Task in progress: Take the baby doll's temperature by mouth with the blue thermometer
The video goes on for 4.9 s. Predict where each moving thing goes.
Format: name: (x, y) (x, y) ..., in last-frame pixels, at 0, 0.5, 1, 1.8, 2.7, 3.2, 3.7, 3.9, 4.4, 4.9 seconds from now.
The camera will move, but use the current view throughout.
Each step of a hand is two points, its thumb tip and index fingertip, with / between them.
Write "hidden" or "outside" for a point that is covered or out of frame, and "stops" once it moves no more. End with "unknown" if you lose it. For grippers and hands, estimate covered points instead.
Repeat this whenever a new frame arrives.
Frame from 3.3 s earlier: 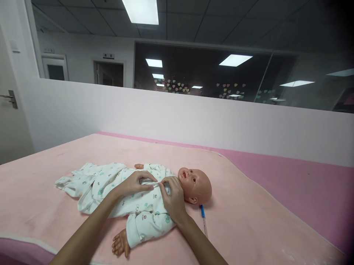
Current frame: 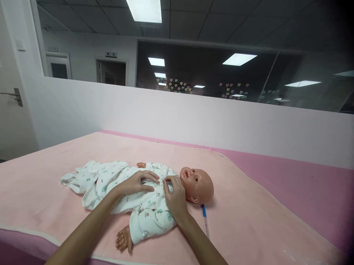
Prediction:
left hand: (154, 190)/(160, 184) (141, 189)/(145, 182) (141, 181)/(144, 180) (139, 186)/(142, 183) (140, 185)/(140, 185) (138, 191)/(141, 187) (139, 186)/(139, 186) (139, 188)/(139, 186) (136, 187)/(139, 187) (140, 188)/(139, 190)

